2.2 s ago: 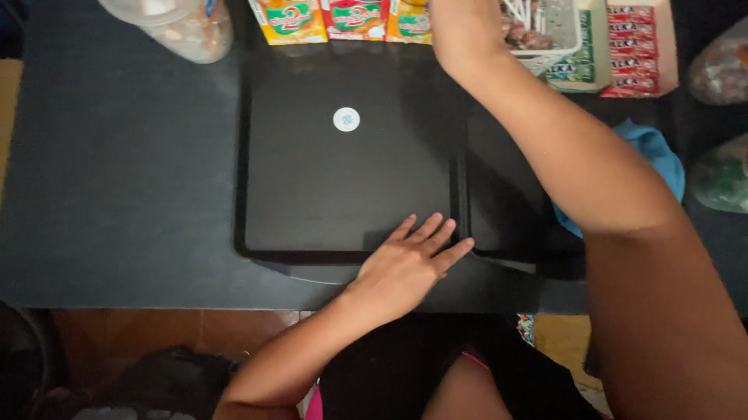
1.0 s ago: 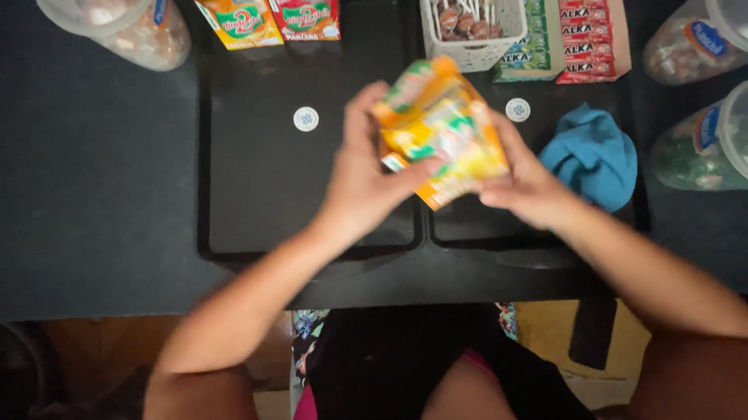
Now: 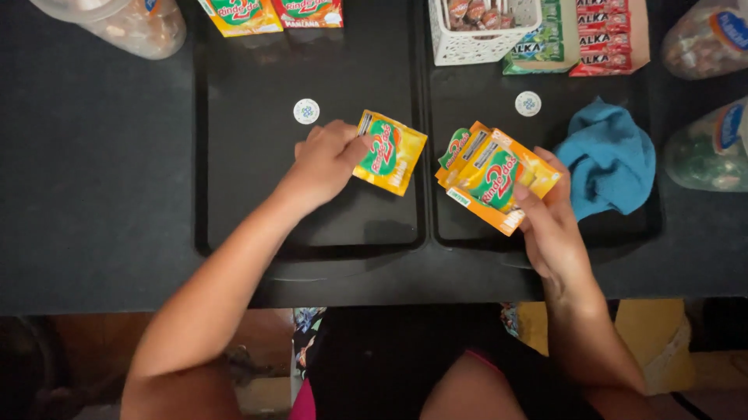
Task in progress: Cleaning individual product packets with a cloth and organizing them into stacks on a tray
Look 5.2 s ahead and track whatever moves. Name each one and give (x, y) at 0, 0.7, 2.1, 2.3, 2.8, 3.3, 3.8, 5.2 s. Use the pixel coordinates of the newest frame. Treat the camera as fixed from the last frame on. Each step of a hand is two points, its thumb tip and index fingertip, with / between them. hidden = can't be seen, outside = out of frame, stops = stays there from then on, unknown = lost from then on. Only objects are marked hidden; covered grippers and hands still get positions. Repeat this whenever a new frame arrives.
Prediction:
yellow drink sachet: (496, 177) (483, 167) (394, 129) (394, 129) (394, 129) hidden hidden hidden
yellow drink sachet: hidden hidden (444, 146) (383, 146) (370, 141) stops
yellow drink sachet: hidden hidden (498, 185) (498, 182) (501, 182) (384, 118) (395, 73) (395, 73)
yellow drink sachet: hidden hidden hidden hidden hidden (490, 163) (494, 162) (367, 123)
left hand: (370, 139)/(364, 151) (445, 158)/(437, 172) (414, 140)/(416, 137) (351, 135)/(360, 125) (481, 186)/(462, 179) (364, 120)/(358, 87) (467, 182)/(452, 141) (459, 178)/(462, 172)
right hand: (519, 186)/(540, 153) (518, 195)/(538, 154) (520, 201)/(540, 158) (521, 197)/(541, 157) (520, 205)/(542, 158) (524, 198)/(545, 156) (515, 216)/(542, 162) (513, 212)/(534, 160)

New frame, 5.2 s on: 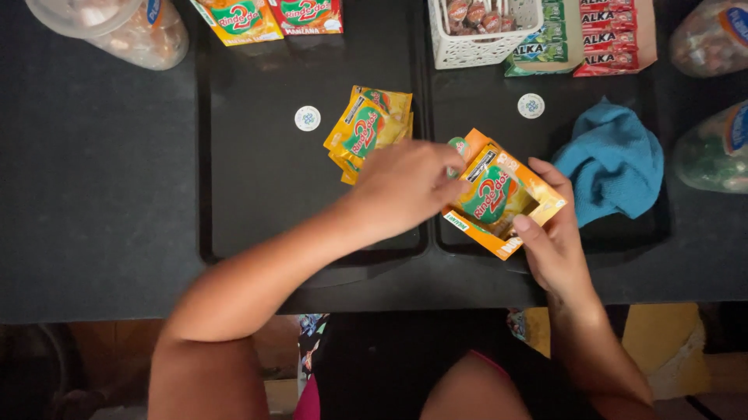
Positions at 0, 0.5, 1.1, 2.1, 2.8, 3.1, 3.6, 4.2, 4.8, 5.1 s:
orange cardboard sachet box: (503, 195) (510, 194) (511, 187) (511, 183) (496, 162) (433, 147) (399, 175) (420, 207) (382, 151) (404, 158)
blue cloth: (611, 160) (611, 160) (611, 160) (611, 160) (611, 160) (611, 160) (629, 160) (470, 171) (456, 206) (478, 206)
yellow drink sachet: (492, 192) (468, 162) (367, 90) (367, 90) hidden hidden hidden hidden hidden hidden
yellow drink sachet: hidden (507, 190) (507, 180) (375, 112) (361, 112) stops
left hand: (458, 183)/(461, 178) (453, 161)/(447, 160) (431, 124)/(416, 124) (357, 112)/(363, 107) (460, 250)/(428, 154) (404, 185)/(371, 154) (347, 160)/(346, 130) (394, 243)/(389, 124) (298, 158)/(376, 108) (331, 165)/(389, 126)
right hand: (514, 217)/(536, 164) (525, 212)/(543, 163) (535, 210)/(547, 163) (537, 207)/(562, 160) (509, 207)/(540, 175) (464, 231)/(480, 198) (690, 125)/(710, 151) (460, 213)/(455, 194) (412, 221)/(387, 189) (394, 195)/(379, 157)

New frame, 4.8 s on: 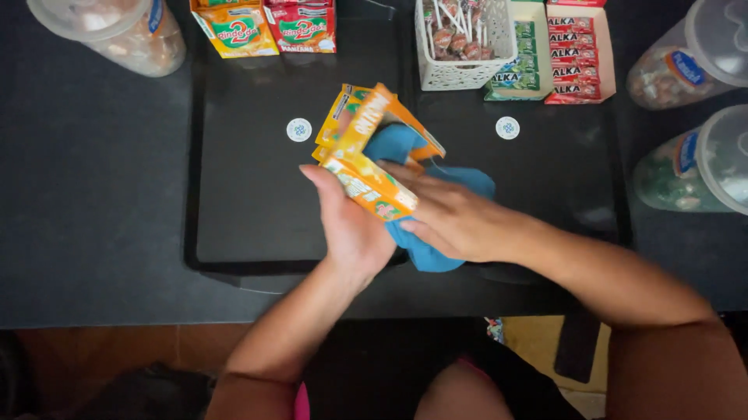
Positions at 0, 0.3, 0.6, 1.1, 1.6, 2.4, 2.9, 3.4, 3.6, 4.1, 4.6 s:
orange cardboard sachet box: (374, 157) (394, 166) (379, 171) (401, 193) (394, 187) (404, 192) (394, 186) (385, 187) (381, 183) (360, 168) (442, 116)
blue cloth: (442, 210) (463, 211) (450, 213) (449, 180) (469, 209) (461, 241) (455, 240) (456, 233) (466, 226) (468, 203) (487, 187)
left hand: (295, 160)/(369, 119) (325, 169)/(380, 136) (325, 162)/(380, 152) (374, 251)/(359, 179) (309, 197)/(361, 154) (345, 197)/(379, 162) (328, 181)/(362, 159) (315, 178)/(354, 149) (312, 180)/(338, 148) (276, 188)/(345, 127) (419, 221)/(429, 228)
right hand: (401, 223)/(378, 192) (384, 200)/(371, 163) (388, 224)/(355, 221) (400, 239)/(420, 221) (381, 215)/(378, 182) (391, 189)/(369, 182) (382, 221)/(371, 211) (370, 215)/(356, 163) (386, 232)/(362, 212) (488, 181)/(469, 136) (485, 138)/(511, 146)

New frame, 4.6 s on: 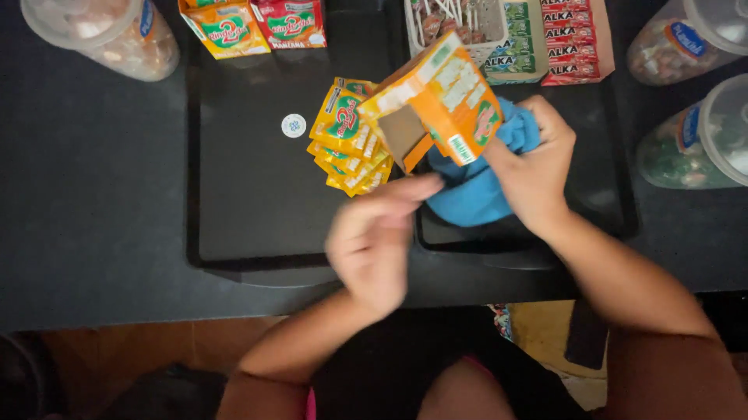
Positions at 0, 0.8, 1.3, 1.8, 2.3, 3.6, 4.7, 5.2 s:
orange cardboard sachet box: (432, 105) (403, 119) (430, 114) (437, 181) (470, 172) (472, 146) (466, 132) (466, 132)
blue cloth: (482, 175) (424, 167) (441, 137) (468, 173) (479, 124) (585, 145) (629, 173) (558, 174)
yellow drink sachet: (344, 120) (344, 120) (344, 120) (344, 120) (344, 120) (344, 120) (316, 97) (517, 222)
left hand: (405, 211)/(417, 217) (363, 180)/(412, 146) (472, 266)/(477, 183) (492, 300)/(460, 246) (510, 254)/(504, 179) (426, 128)/(433, 147) (288, 96)/(287, 77) (518, 192)/(512, 139)
right hand: (477, 126)/(504, 132) (410, 289)/(383, 179) (431, 249)/(398, 180) (468, 110)/(440, 120) (517, 51)/(475, 85) (486, 180)/(503, 74) (685, 177)/(728, 159) (550, 239)/(616, 194)

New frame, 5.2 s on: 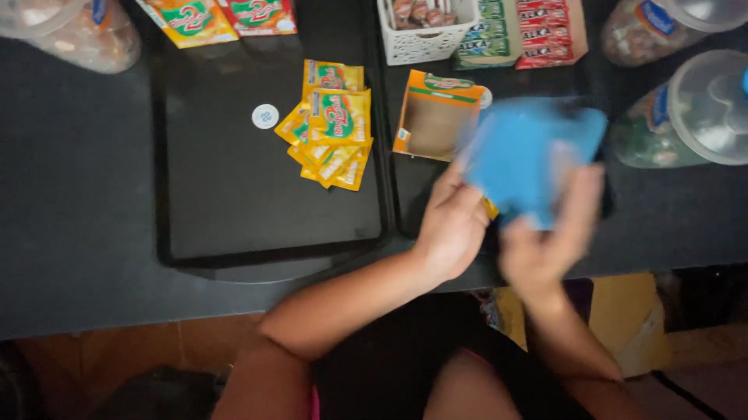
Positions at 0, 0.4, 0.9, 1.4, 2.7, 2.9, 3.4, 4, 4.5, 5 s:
blue cloth: (528, 157) (544, 143) (600, 179) (519, 157) (535, 152) (532, 152) (526, 161) (571, 164) (520, 172) (607, 184)
yellow drink sachet: (339, 117) (339, 117) (339, 117) (339, 117) (339, 117) (339, 117) (339, 117) (358, 103) (457, 144) (544, 180)
yellow drink sachet: (487, 207) (529, 195) (587, 179) (561, 115) (464, 87) (459, 104) (443, 114) stops
left hand: (489, 177)/(484, 124) (542, 206)/(558, 158) (577, 194)/(561, 126) (522, 167)/(539, 162) (446, 83)/(459, 69) (422, 102)/(482, 54) (341, 62)/(344, 43) (355, 119)/(367, 86) (524, 208)/(528, 159) (520, 192)/(486, 138)
right hand: (522, 223)/(584, 175) (558, 117)/(573, 112) (606, 179)/(613, 155) (528, 199)/(547, 146) (566, 180)/(590, 120) (563, 181)/(584, 121) (570, 155)/(580, 129) (643, 176)/(640, 145) (525, 244)/(561, 136) (574, 176)/(591, 153)

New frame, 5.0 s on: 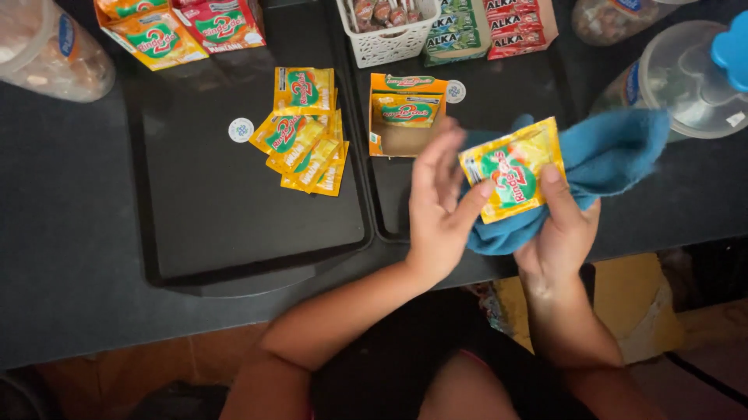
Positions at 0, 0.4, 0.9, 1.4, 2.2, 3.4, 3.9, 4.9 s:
blue cloth: (579, 169) (547, 175) (502, 152) (496, 166) (494, 161) (491, 165) (519, 177) (506, 167)
yellow drink sachet: (303, 90) (303, 90) (303, 90) (303, 90) (303, 90) (486, 128) (480, 180) hidden
yellow drink sachet: (513, 170) (461, 157) (516, 210) (424, 100) (408, 118) stops
left hand: (490, 185)/(453, 133) (464, 169)/(445, 119) (537, 247)/(531, 170) (395, 114)/(415, 89) (402, 95)/(401, 6) (469, 191)/(473, 142) (475, 186)/(445, 141) (440, 183)/(474, 169)
right hand: (545, 163)/(561, 138) (573, 168)/(600, 129) (564, 160)/(520, 146) (558, 157)/(542, 184) (535, 166)/(523, 150) (473, 218)/(497, 142) (528, 162)/(523, 152) (450, 231)/(453, 138)

